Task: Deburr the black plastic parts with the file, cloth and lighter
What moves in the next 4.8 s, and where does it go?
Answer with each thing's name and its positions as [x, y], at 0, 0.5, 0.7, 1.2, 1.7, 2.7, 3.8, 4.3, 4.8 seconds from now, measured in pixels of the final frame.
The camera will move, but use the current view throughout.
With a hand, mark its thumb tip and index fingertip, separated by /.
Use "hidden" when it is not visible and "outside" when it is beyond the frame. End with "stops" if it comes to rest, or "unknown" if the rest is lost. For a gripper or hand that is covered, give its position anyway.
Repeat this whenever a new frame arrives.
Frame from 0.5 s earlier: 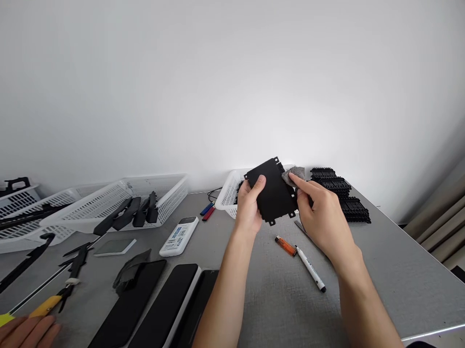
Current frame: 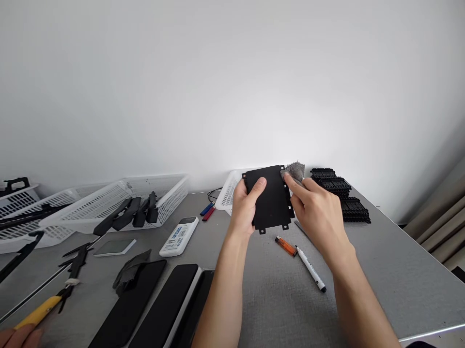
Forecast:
black ribbed plastic part: [268, 198] [257, 193] [265, 195] [260, 192] [270, 198] [272, 200] hidden [267, 194] [284, 212]
grey cloth: [294, 173] [287, 217] [307, 177] [293, 201] [300, 170] [306, 179] [298, 175] [270, 215] [290, 178]
left hand: [268, 177]/[264, 175] [255, 174]/[252, 176] [263, 178]/[260, 177] [257, 174]/[255, 176] [266, 178]/[265, 177] [258, 176]/[261, 176] unknown
right hand: [300, 191]/[284, 176] [305, 222]/[284, 220] [314, 198]/[297, 183] [304, 219]/[284, 210] [306, 183]/[299, 166] [311, 192]/[299, 182] [303, 183]/[293, 174] [279, 221]/[264, 231] [292, 186]/[281, 178]

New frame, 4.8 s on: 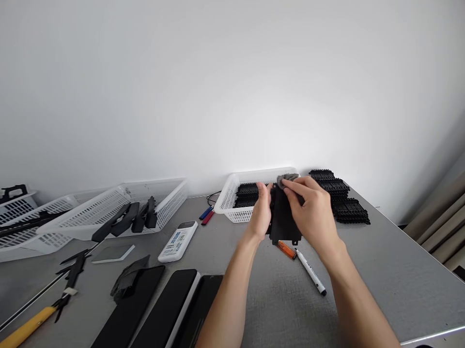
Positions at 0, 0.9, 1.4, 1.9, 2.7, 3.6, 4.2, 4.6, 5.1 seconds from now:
black ribbed plastic part: [283, 215] [283, 209] [281, 217] [273, 197] [282, 188] [272, 196] [261, 192] [271, 195] [257, 191]
grey cloth: [287, 181] [300, 178] [281, 187] [292, 189] [308, 184] [292, 179] [288, 198] [298, 173] [284, 197]
left hand: [259, 181]/[276, 179] [250, 180]/[273, 177] [256, 182]/[278, 179] [258, 179]/[260, 178] [280, 195]/[274, 183] [279, 189]/[270, 179] [267, 186]/[257, 178] [279, 191]/[270, 179] [266, 185]/[253, 175]
right hand: [289, 189]/[278, 181] [301, 190]/[288, 182] [286, 199]/[269, 197] [300, 200]/[283, 195] [310, 174]/[304, 164] [294, 190]/[281, 181] [292, 204]/[284, 213] [300, 184]/[287, 173] [290, 202]/[279, 208]

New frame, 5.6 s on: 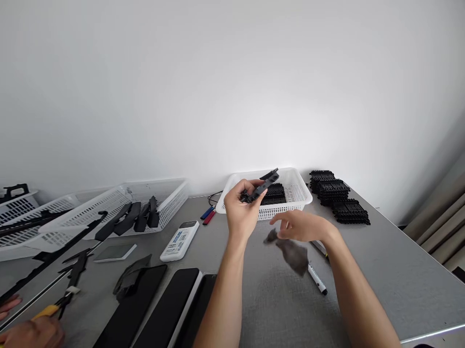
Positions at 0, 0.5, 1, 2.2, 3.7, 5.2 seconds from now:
black ribbed plastic part: [260, 186] [278, 198] [278, 188] [269, 180] [280, 184] [277, 187]
grey cloth: [290, 252] [278, 275] stops
white marker pen: [315, 276] [315, 276] [315, 276] [322, 233] [301, 186] [310, 191]
left hand: [265, 189]/[253, 201] [270, 205]/[273, 199] [273, 193]/[257, 166] [267, 187]/[263, 175] [282, 193]/[275, 178] [277, 189]/[269, 179]
right hand: [282, 232]/[272, 224] [290, 190]/[285, 184] [294, 187]/[292, 174] [325, 235]/[315, 227] [287, 189]/[297, 203] [296, 190]/[290, 185]

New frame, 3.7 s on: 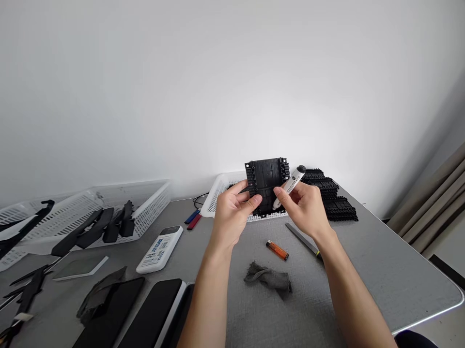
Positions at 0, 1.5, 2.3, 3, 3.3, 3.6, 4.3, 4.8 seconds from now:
black ribbed plastic part: [267, 185] [264, 187] [275, 193] [241, 182] [253, 192] [276, 213] [261, 169] [263, 182]
white marker pen: [289, 187] [299, 191] [303, 186] [305, 226] [303, 260] [310, 271] stops
left hand: [269, 194]/[262, 178] [264, 190]/[256, 179] [273, 199]/[269, 182] [234, 183]/[226, 176] [243, 183]/[239, 177] [271, 203]/[272, 195] [250, 169]/[245, 166] [256, 180]/[253, 179]
right hand: [275, 189]/[286, 204] [284, 190]/[278, 185] [291, 183]/[286, 173] [302, 235]/[294, 224] [313, 275]/[297, 254] [309, 239]/[310, 218] [270, 168]/[271, 171] [266, 185]/[269, 185]

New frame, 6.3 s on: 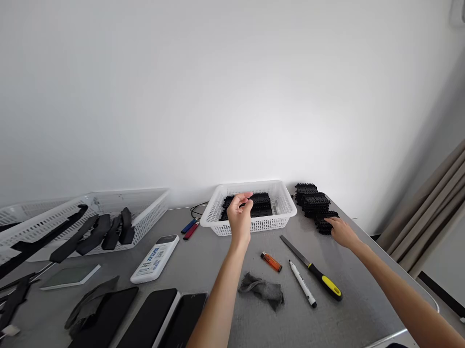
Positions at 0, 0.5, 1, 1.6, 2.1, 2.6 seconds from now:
black ribbed plastic part: [326, 219] [327, 221] [297, 190] [263, 185] [283, 189] [303, 179]
left hand: [251, 201]/[252, 196] [242, 201]/[241, 197] [268, 201]/[266, 190] [253, 194]/[249, 189] [259, 200]/[262, 196] [209, 306]/[201, 300]
right hand: [335, 229]/[323, 220] [338, 223]/[327, 221] [304, 209]/[292, 202] [290, 203]/[284, 196] [296, 196]/[293, 192] [313, 188]/[310, 184]

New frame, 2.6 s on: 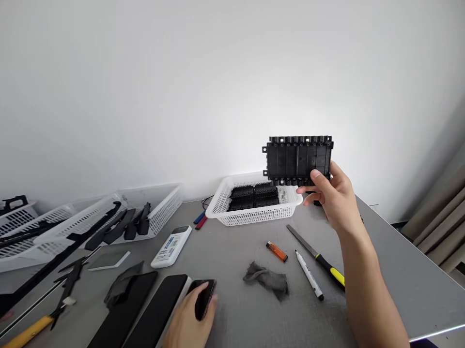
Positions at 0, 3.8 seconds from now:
black ribbed plastic part: [299, 160] [279, 173]
right hand: [310, 171]/[309, 167] [298, 178]/[297, 175]

